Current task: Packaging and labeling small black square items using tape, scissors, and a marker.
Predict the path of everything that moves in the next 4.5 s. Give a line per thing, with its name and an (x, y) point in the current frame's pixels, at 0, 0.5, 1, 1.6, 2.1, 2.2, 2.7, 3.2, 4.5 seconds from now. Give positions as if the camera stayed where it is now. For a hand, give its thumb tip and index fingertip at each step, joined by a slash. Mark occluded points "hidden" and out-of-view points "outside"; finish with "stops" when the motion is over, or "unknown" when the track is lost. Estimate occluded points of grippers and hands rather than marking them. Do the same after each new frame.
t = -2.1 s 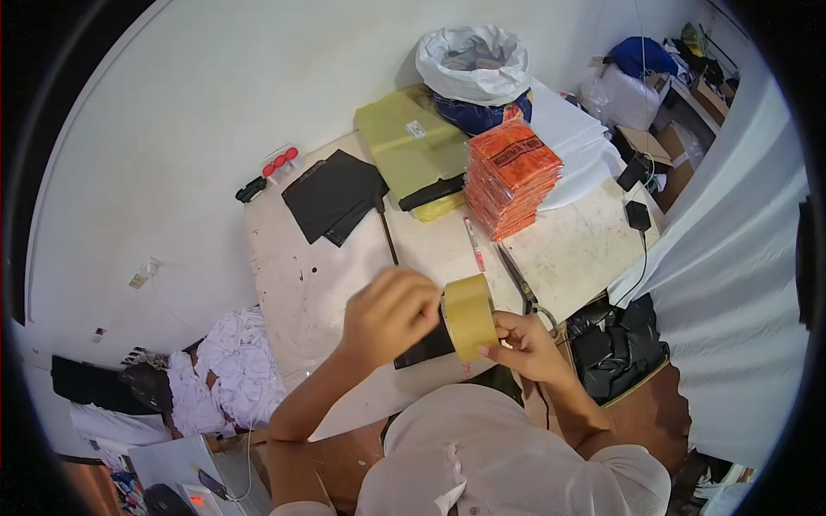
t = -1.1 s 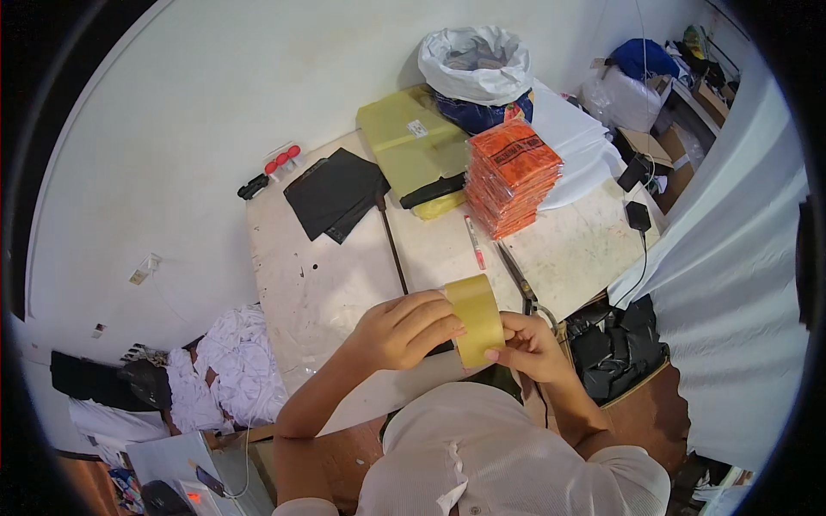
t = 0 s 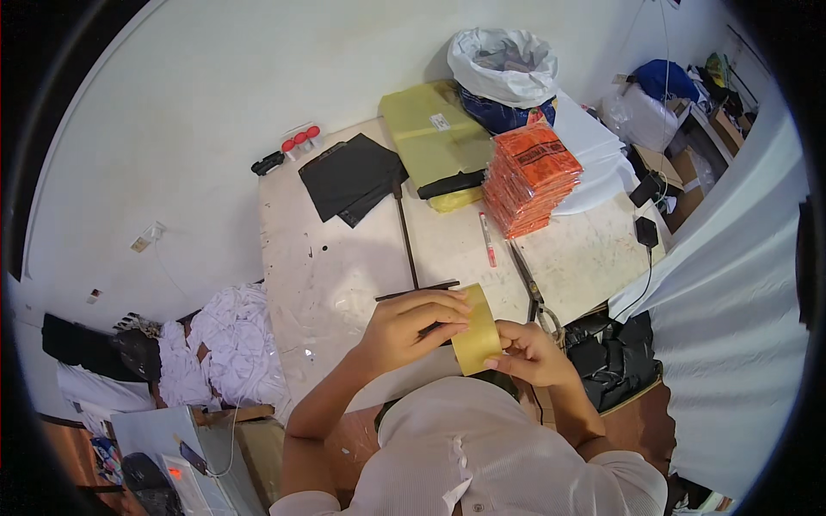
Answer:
roll of yellowish packing tape: (474, 329) (483, 336) (491, 319) (493, 281) (488, 282) (489, 280) (486, 281) (487, 281) (520, 288)
large metal scissors: (534, 295) (534, 295) (534, 295) (537, 304) (578, 319) (576, 319) (553, 304) (552, 300) (545, 307)
strip of clear tape: hidden hidden (493, 271) (502, 243) (499, 250) (501, 250) (497, 246) (497, 247) (443, 250)
left hand: (459, 327)/(459, 320) (481, 295)/(483, 289) (501, 245)/(505, 221) (516, 231)/(524, 203) (520, 233)/(530, 214) (523, 232)/(534, 214) (526, 225)/(537, 213) (529, 226)/(539, 214) (417, 224)/(458, 234)
right hand: (487, 365)/(476, 344) (491, 319)/(474, 323) (501, 329)/(496, 326) (535, 337)/(548, 322) (576, 361)/(596, 332) (574, 363)/(595, 336) (560, 348)/(579, 316) (566, 336)/(575, 314) (535, 279)/(542, 278)

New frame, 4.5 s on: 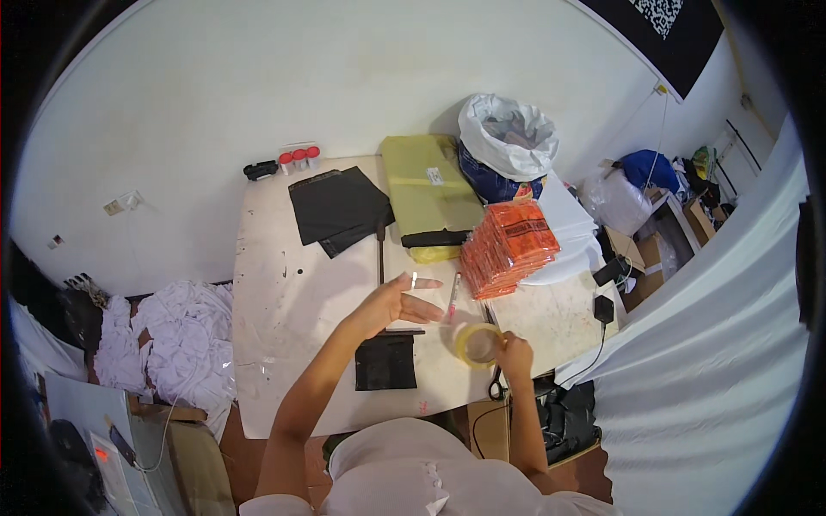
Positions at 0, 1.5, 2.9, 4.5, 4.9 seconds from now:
small folded black package: (386, 362) (386, 362) (385, 362) (377, 368) (405, 364)
white marker with red ends: (453, 297) (453, 297) (453, 297) (453, 297) (432, 299)
red marker cap: (450, 313) (450, 313) (450, 313) (450, 313) (442, 342)
strip of clear tape: (423, 299) (392, 349) (386, 352) hidden hidden
left hand: (406, 270)/(438, 286) (371, 352)/(369, 343) (362, 350)/(366, 345) (380, 377)/(379, 381) (408, 377)/(403, 360)
right hand: (494, 338)/(501, 338) (415, 344)/(416, 341) (406, 342)/(409, 340) (408, 296)/(414, 276) (430, 312)/(441, 292)

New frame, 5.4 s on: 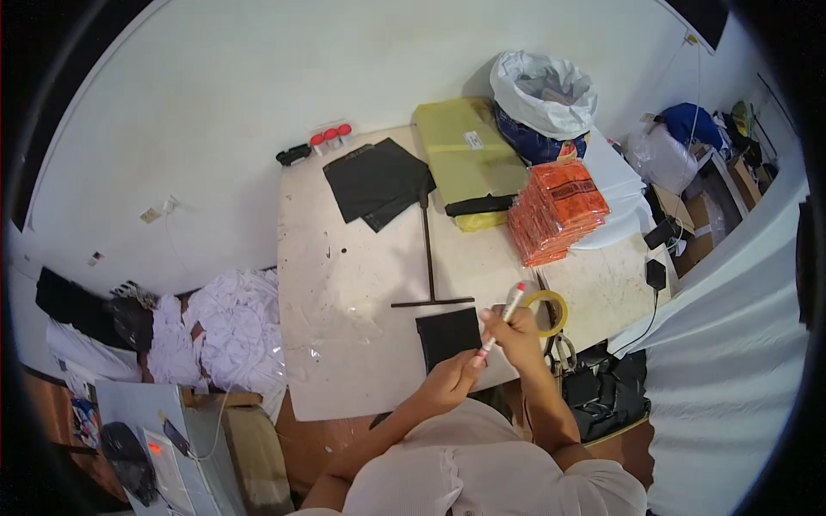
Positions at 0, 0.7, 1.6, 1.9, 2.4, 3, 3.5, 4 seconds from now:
white marker with red ends: (502, 320) (742, 364) (475, 327) (477, 326) (483, 323) (487, 323) (493, 322) (508, 310)
red marker cap: (479, 359) (427, 336) (436, 326) (437, 327) (436, 326) (435, 327) (435, 327) (465, 337)
left hand: (478, 357)/(476, 374) (423, 334)/(429, 347) (437, 330)/(432, 322) (437, 331)/(431, 323) (437, 331)/(432, 323) (436, 332)/(431, 323) (439, 331)/(431, 324) (466, 345)/(455, 341)
right hand: (482, 313)/(486, 336) (753, 385)/(748, 356) (463, 326)/(466, 326) (465, 327)/(468, 326) (471, 322)/(474, 322) (477, 323)/(480, 322) (482, 321)/(484, 321) (500, 301)/(507, 312)

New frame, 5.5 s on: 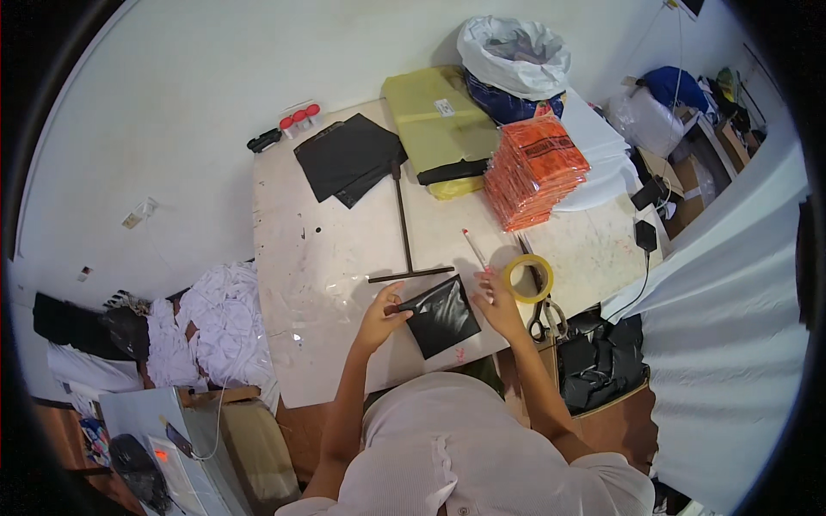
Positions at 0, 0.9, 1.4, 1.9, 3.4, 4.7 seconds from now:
small folded black package: (440, 316) (670, 368) (743, 438) hidden hidden hidden
left hand: (412, 319)/(403, 286) (571, 352)/(569, 352) (571, 322)/(597, 292) (580, 340)/(595, 312) (533, 342)/(543, 327) (519, 354)/(533, 349)
right hand: (476, 296)/(481, 272) (675, 380)/(675, 372) (727, 461)/(733, 451) (533, 426)/(534, 428) (532, 367)/(545, 369) (524, 387)/(541, 387)

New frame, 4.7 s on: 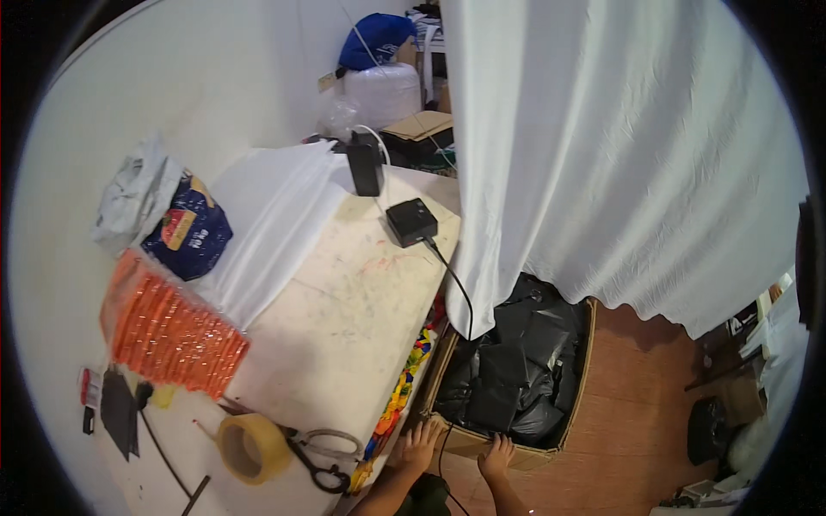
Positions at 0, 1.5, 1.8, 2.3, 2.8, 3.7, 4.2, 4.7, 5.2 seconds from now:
cardboard box of black packages: (510, 372) outside stops
flat black mailer bag: (119, 410) (119, 410) (112, 406) (112, 402) (104, 417) hidden hidden (167, 502) outside
left hand: (432, 441)/(440, 426) (161, 473)/(153, 469) (150, 453)/(136, 445) (138, 444)/(138, 443) (128, 450)/(128, 450) outside unknown
right hand: (476, 456)/(494, 438) (223, 496)/(200, 485) (215, 467)/(199, 457) (203, 452)/(191, 439) (201, 452)/(190, 436) (139, 495)/(130, 490) outside (184, 469)/(177, 460) (284, 497)/(260, 490)

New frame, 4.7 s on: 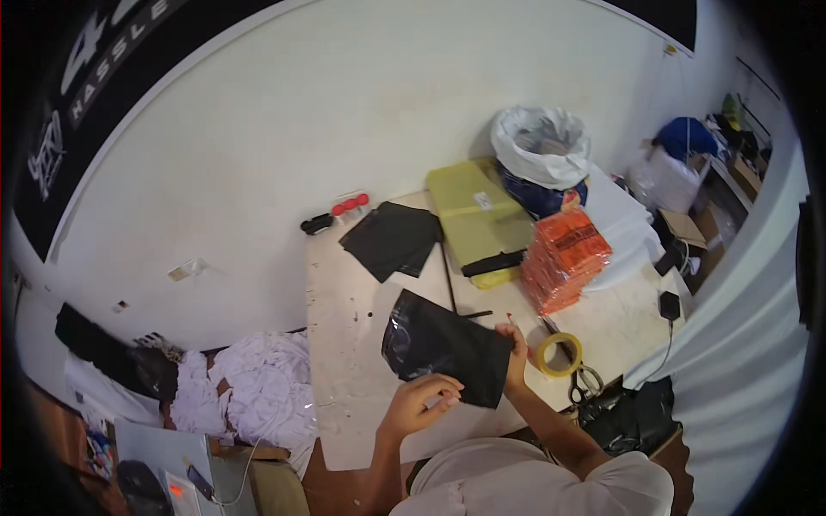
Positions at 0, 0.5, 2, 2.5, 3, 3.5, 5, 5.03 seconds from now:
flat black mailer bag: (445, 348) (471, 383) (464, 395) (464, 395) (480, 397) (490, 380) (483, 385) (483, 384)
left hand: (453, 396)/(453, 393) (447, 407)/(431, 392) (476, 374)/(465, 345) (470, 357)/(469, 342) (457, 347)/(458, 344) (364, 356)/(363, 353) (404, 353)/(399, 343) (408, 353)/(403, 342)
right hand: (494, 339)/(495, 330) (519, 392)/(511, 379) (475, 362)/(476, 356) (476, 358)/(476, 354) (486, 358)/(484, 352) (521, 344)/(523, 340) (506, 346)/(505, 340) (505, 345)/(504, 340)

